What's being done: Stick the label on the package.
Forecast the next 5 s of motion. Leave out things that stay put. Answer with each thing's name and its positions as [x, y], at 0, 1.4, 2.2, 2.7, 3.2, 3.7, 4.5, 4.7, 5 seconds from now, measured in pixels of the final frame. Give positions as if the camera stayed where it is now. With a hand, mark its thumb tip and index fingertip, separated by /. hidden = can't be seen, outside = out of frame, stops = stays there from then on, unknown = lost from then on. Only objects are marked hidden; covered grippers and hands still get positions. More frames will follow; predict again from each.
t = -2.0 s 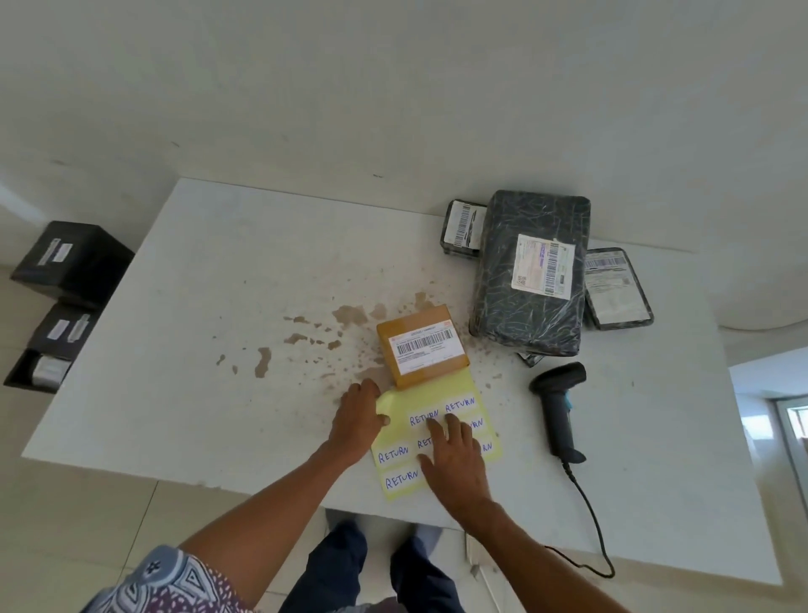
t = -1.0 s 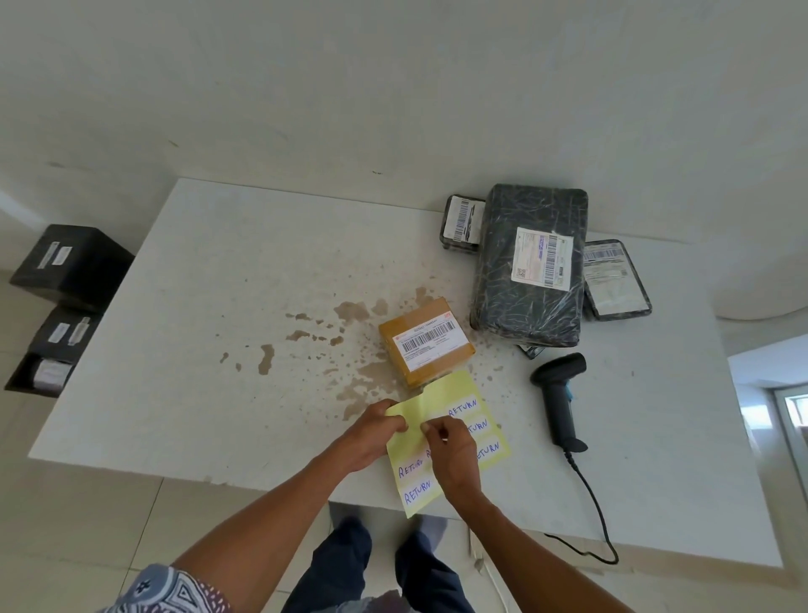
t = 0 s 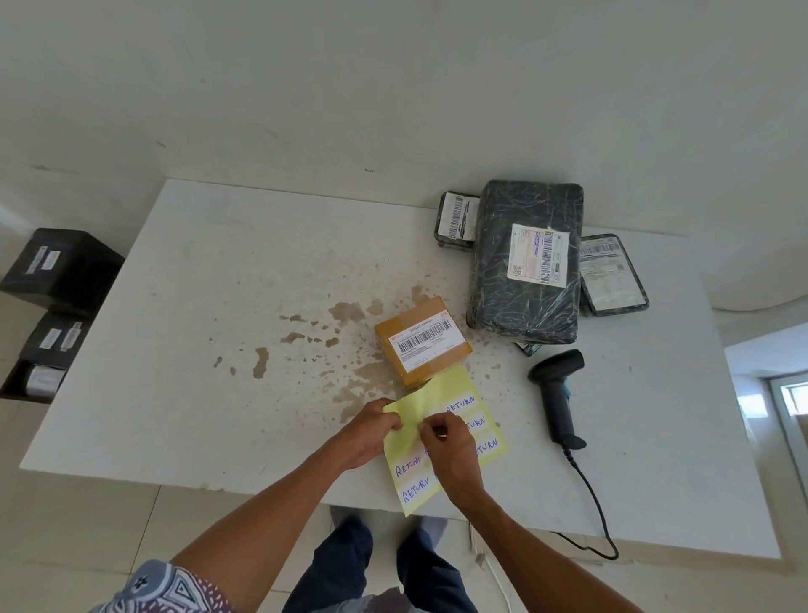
yellow sticker sheet: [443, 437] [407, 453] stops
white RETURN label: [432, 420] [430, 403] [438, 364] [440, 343] [425, 337] [437, 343] [417, 348] stops
left hand: [401, 424]/[409, 412] [427, 400]/[431, 392] [405, 351]/[406, 345] [403, 379]/[406, 346] [396, 374]/[403, 341] [391, 377]/[421, 342] [396, 368]/[404, 343] [399, 366]/[405, 341] [396, 375]/[403, 350]
right hand: [426, 422]/[426, 426] [437, 406]/[438, 412] [454, 358]/[454, 365] [457, 338]/[456, 341] [443, 338]/[442, 340] [454, 339]/[448, 341] [435, 343]/[433, 347] [434, 344]/[432, 349] [434, 345]/[440, 348]

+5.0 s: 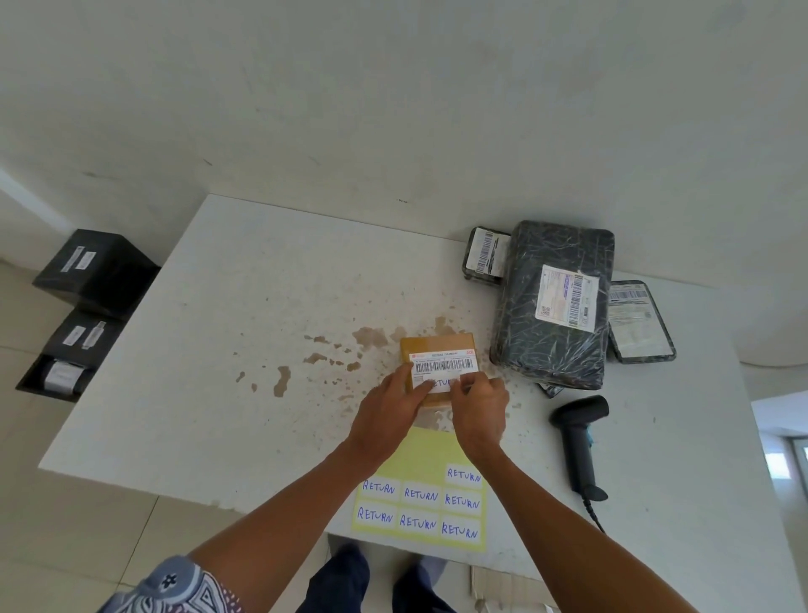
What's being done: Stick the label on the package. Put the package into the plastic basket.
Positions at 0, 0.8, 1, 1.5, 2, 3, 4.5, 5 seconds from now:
small brown cardboard package: [441, 367] [439, 366] [439, 371] [368, 363] [129, 377] [37, 326] [194, 306] [189, 311]
white RETURN label: [442, 382] [442, 381] [439, 387] [366, 383] [108, 395] [16, 325] hidden hidden
left hand: [417, 407]/[426, 382] [428, 398]/[429, 391] [419, 381]/[395, 359] [343, 381]/[325, 363] [68, 393]/[59, 387] outside [180, 315]/[183, 313] [172, 311]/[181, 306]
right hand: [457, 380]/[463, 383] [455, 400]/[465, 369] [454, 390]/[476, 376] [399, 373]/[406, 361] [140, 368]/[155, 353] [29, 298]/[31, 298] [182, 297]/[181, 295] [176, 298]/[174, 296]

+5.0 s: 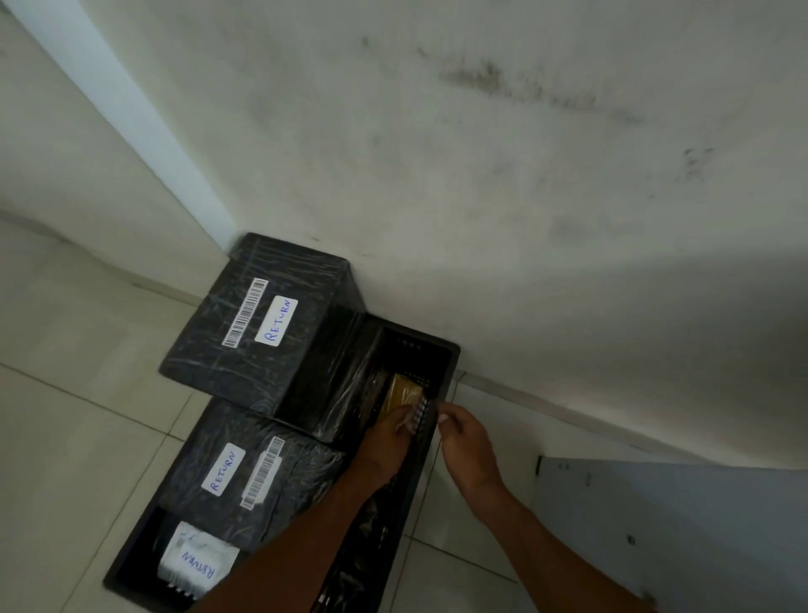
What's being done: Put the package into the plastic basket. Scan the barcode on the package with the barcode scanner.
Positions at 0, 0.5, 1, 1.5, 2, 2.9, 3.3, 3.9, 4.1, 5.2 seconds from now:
left hand: [407, 423]/[414, 405] [479, 570]/[481, 523] unknown
right hand: [443, 414]/[431, 402] [612, 547]/[548, 522] unknown

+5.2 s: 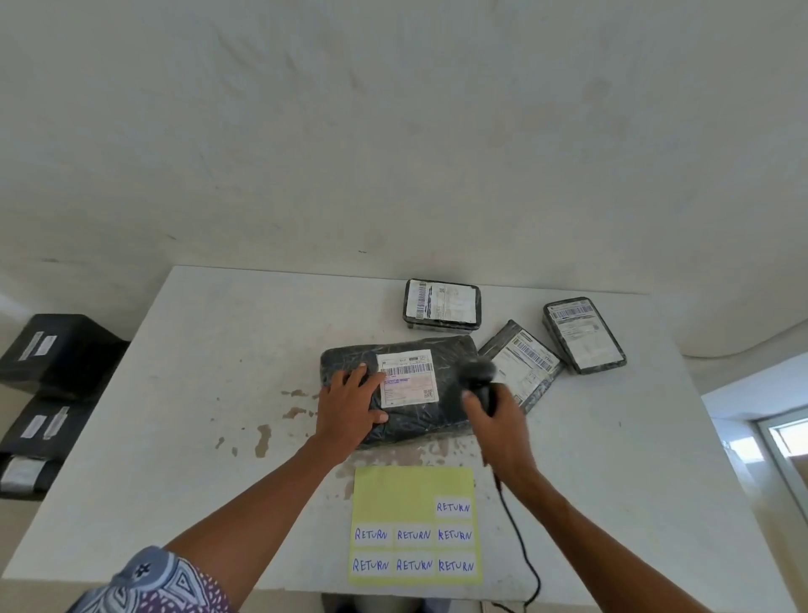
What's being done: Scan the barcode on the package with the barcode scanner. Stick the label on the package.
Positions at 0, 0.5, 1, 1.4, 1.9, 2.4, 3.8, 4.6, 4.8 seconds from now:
black handheld barcode scanner: [482, 394] [431, 402] [429, 394] [427, 397] [423, 391] [426, 365] [567, 428] [563, 441] [563, 441]
left hand: [386, 414]/[379, 371] [385, 413]/[379, 371] [386, 414]/[378, 372] [386, 412]/[379, 371] [386, 413]/[379, 372] [386, 412]/[379, 373] [397, 416]/[383, 385] [409, 505]/[406, 460] [409, 504]/[405, 463]
right hand: [466, 398]/[469, 400] [413, 397]/[419, 404] [413, 391]/[418, 406] [410, 393]/[415, 405] [406, 387]/[411, 401] [407, 349]/[410, 374] [545, 445]/[572, 436] [446, 504]/[464, 478] [449, 501]/[468, 467]

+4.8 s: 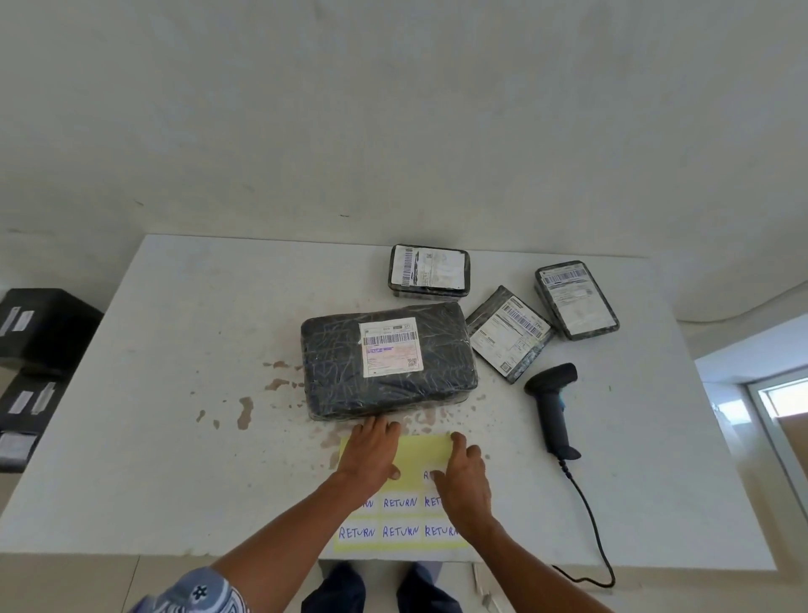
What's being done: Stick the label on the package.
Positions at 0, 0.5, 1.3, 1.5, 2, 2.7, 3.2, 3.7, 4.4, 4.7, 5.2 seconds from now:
yellow sticker sheet: [401, 490] [402, 504] [360, 396] [358, 397] [366, 405] [320, 398] [236, 401] stops
white RETURN label: [431, 475] [431, 475] [402, 329] [396, 331] [398, 336] [400, 322] [316, 350] [302, 327] [365, 336] [397, 350] [386, 365]
left hand: [395, 472]/[391, 432] [394, 474]/[396, 460] [385, 351]/[391, 347] [384, 346]/[392, 340] [390, 347]/[396, 336] [323, 357]/[333, 339] [217, 367]/[223, 344] [293, 322]/[301, 324] [354, 326]/[361, 330] [355, 368]/[359, 356] [362, 370]/[367, 358]
right hand: [435, 469]/[454, 435] [429, 470]/[446, 440] [394, 350]/[398, 344] [398, 340]/[397, 344] [399, 345]/[400, 349] [411, 325]/[414, 331] [334, 346]/[329, 350] [312, 324]/[310, 327] [378, 326]/[377, 332] [413, 346]/[412, 350] [399, 362]/[402, 364]

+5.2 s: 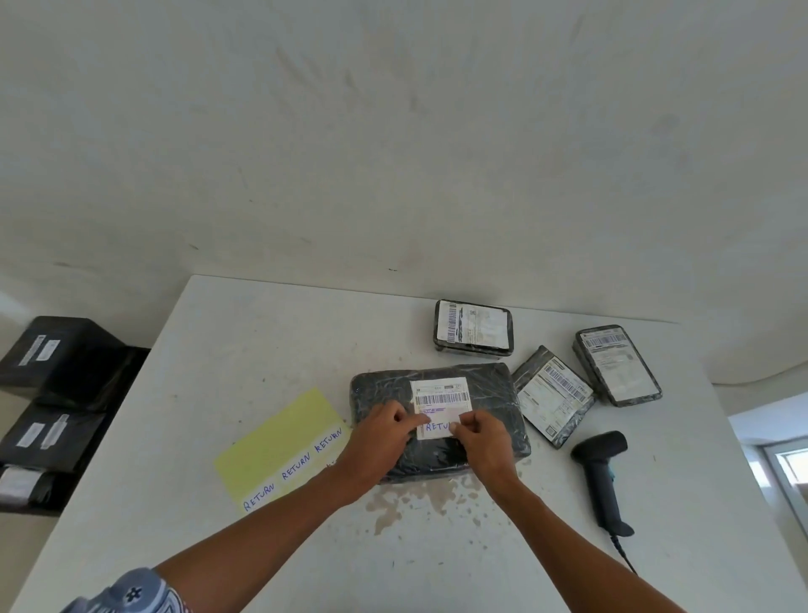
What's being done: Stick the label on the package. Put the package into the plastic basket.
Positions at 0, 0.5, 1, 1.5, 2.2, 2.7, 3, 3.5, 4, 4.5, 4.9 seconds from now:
white RETURN label: [441, 427] [443, 428] [445, 426] [442, 427] [367, 389] outside outside outside hidden hidden hidden
large black plastic-wrapped package: [439, 421] [439, 421] [439, 421] [435, 420] [352, 384] outside outside outside outside [34, 375] [78, 376]
left hand: [417, 432]/[422, 419] [430, 441]/[417, 428] [397, 448]/[431, 419] [409, 434]/[402, 401] [323, 388]/[270, 347] outside outside outside outside [40, 439]/[46, 420] [82, 427]/[89, 414]
right hand: [453, 424]/[456, 427] [454, 425]/[455, 424] [464, 431]/[485, 396] [464, 426]/[500, 400] [408, 367]/[444, 353] [23, 411]/[75, 368] outside outside outside [54, 395]/[104, 372] [90, 394]/[131, 375]

